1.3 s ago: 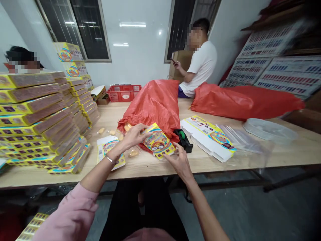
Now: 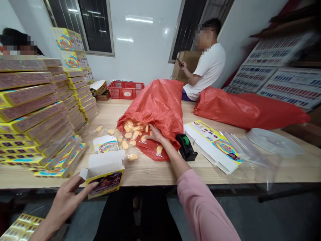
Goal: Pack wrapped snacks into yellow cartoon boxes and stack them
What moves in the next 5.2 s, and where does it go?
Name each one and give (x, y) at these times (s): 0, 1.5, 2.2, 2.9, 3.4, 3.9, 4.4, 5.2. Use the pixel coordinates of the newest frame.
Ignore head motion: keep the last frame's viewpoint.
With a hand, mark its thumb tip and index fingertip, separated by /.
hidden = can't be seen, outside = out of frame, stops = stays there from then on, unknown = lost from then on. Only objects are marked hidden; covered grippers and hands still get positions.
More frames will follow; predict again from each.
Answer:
yellow cartoon snack box: (104, 179) (129, 180) (142, 162) (148, 161) (151, 157) (151, 155) (151, 153) (151, 153)
handful of wrapped yellow snacks: hidden hidden (166, 136) (157, 138) (162, 132) hidden hidden hidden
left hand: (96, 182)/(85, 188) (126, 177)/(116, 178) (141, 157)/(138, 147) (147, 151)/(150, 144) (149, 150)/(149, 141) (149, 149)/(149, 140) (149, 147)/(148, 139) (149, 146)/(148, 138)
right hand: (145, 135)/(149, 125) (149, 143)/(150, 139) (165, 135)/(164, 125) (155, 143)/(152, 140) (157, 135)/(156, 131) (154, 143)/(153, 145) (156, 137)/(150, 133) (152, 135)/(149, 135)

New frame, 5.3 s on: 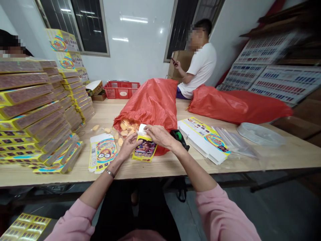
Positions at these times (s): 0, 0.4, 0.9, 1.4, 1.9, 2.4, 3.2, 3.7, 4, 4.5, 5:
yellow cartoon snack box: (145, 147) (130, 143) (140, 146) (141, 147) (140, 147) (142, 148) stops
wrapped yellow snack: hidden (153, 142) (152, 123) hidden hidden hidden hidden hidden hidden hidden hidden
left hand: (142, 140)/(141, 134) (125, 137)/(125, 132) (135, 141)/(134, 135) (137, 143)/(136, 136) (135, 144)/(130, 132) (134, 138)/(135, 138) (139, 134)/(141, 131) (140, 137)/(144, 135) (138, 140)/(144, 134) (142, 141)/(142, 138) (141, 141)/(140, 138)
right hand: (145, 132)/(141, 131) (152, 137)/(154, 136) (154, 129)/(153, 124) (138, 143)/(140, 142) (148, 139)/(150, 134) (150, 139)/(151, 134) (150, 135)/(146, 133) (151, 139)/(146, 136) (150, 142)/(147, 136) (153, 145)/(150, 137) (183, 139)/(185, 145)

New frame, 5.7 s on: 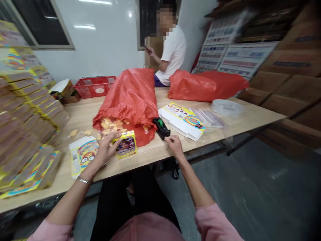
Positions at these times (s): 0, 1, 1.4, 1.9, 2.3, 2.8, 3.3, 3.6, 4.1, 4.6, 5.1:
yellow cartoon snack box: (125, 145) (121, 147) (121, 147) (123, 146) (122, 150) hidden hidden hidden hidden hidden hidden
yellow cartoon snack box: (84, 155) (84, 155) (84, 155) (84, 155) (84, 155) (84, 155) (84, 155) (88, 159) (108, 156) (123, 145) (128, 145)
left hand: (121, 140)/(121, 136) (119, 143)/(121, 139) (118, 143)/(119, 137) (120, 143)/(125, 138) (119, 152)/(119, 149) unknown
right hand: (163, 137)/(164, 140) (121, 142)/(134, 126) (120, 138)/(131, 134) (123, 139)/(134, 133) (122, 154)/(128, 141) (126, 159)/(128, 154) (98, 163)/(107, 159) (99, 162)/(104, 162) (115, 149)/(119, 142) (121, 138)/(125, 127) (132, 135)/(143, 123)

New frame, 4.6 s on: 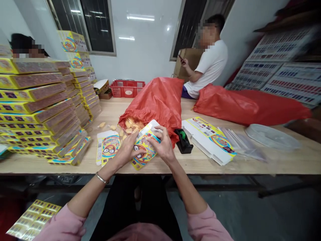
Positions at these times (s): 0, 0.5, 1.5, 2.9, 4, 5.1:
yellow cartoon snack box: (146, 145) (150, 147) (150, 146) (151, 148) (152, 147) (154, 148)
left hand: (144, 149)/(140, 133) (150, 145)/(150, 141) (148, 137)/(146, 125) (146, 139)/(147, 134) (149, 136)/(151, 135) (153, 142)/(155, 138)
right hand: (148, 139)/(153, 130) (159, 139)/(171, 130) (162, 140)/(162, 137) (162, 141)/(162, 135) (162, 136)/(158, 133) (193, 142)/(192, 141)

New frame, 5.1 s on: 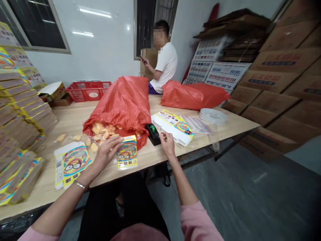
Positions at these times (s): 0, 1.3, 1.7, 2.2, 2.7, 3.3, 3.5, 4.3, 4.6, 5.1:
yellow cartoon snack box: (127, 151) (125, 154) (125, 153) (126, 152) (125, 154) (126, 152) (126, 153) (127, 154) (121, 157) (61, 184)
left hand: (120, 145)/(122, 140) (122, 146)/(124, 142) (121, 146)/(125, 139) (125, 145)/(125, 144) (123, 145)/(124, 140) (122, 145)/(127, 141) (124, 143)/(125, 144) (119, 140)/(119, 135) (101, 168)/(111, 161) (41, 190)/(42, 188)
right hand: (159, 135)/(159, 134) (125, 143)/(125, 148) (122, 141)/(124, 150) (123, 155)/(124, 157) (125, 142)/(125, 148) (124, 143)/(124, 146) (127, 141)/(125, 144) (132, 155)/(137, 142) (123, 156)/(124, 155) (115, 140)/(112, 132)

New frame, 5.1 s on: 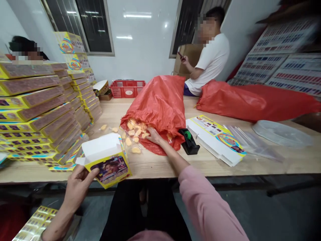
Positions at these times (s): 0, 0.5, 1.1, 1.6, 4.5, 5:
yellow cartoon snack box: (108, 167) (123, 162) (137, 161) (154, 151) (154, 144) (153, 146)
handful of wrapped yellow snacks: hidden hidden (168, 142) (152, 124) hidden hidden
handful of wrapped yellow snacks: hidden hidden hidden hidden (164, 117) (151, 126)
left hand: (97, 168)/(95, 166) (114, 158)/(115, 154) (132, 152)/(130, 147) (153, 144)/(153, 135) (151, 140)/(150, 133) (151, 139)/(149, 131)
right hand: (146, 137)/(145, 129) (143, 135)/(140, 130) (169, 145)/(167, 140) (158, 129)/(154, 123) (160, 120)/(160, 115) (150, 132)/(153, 130)

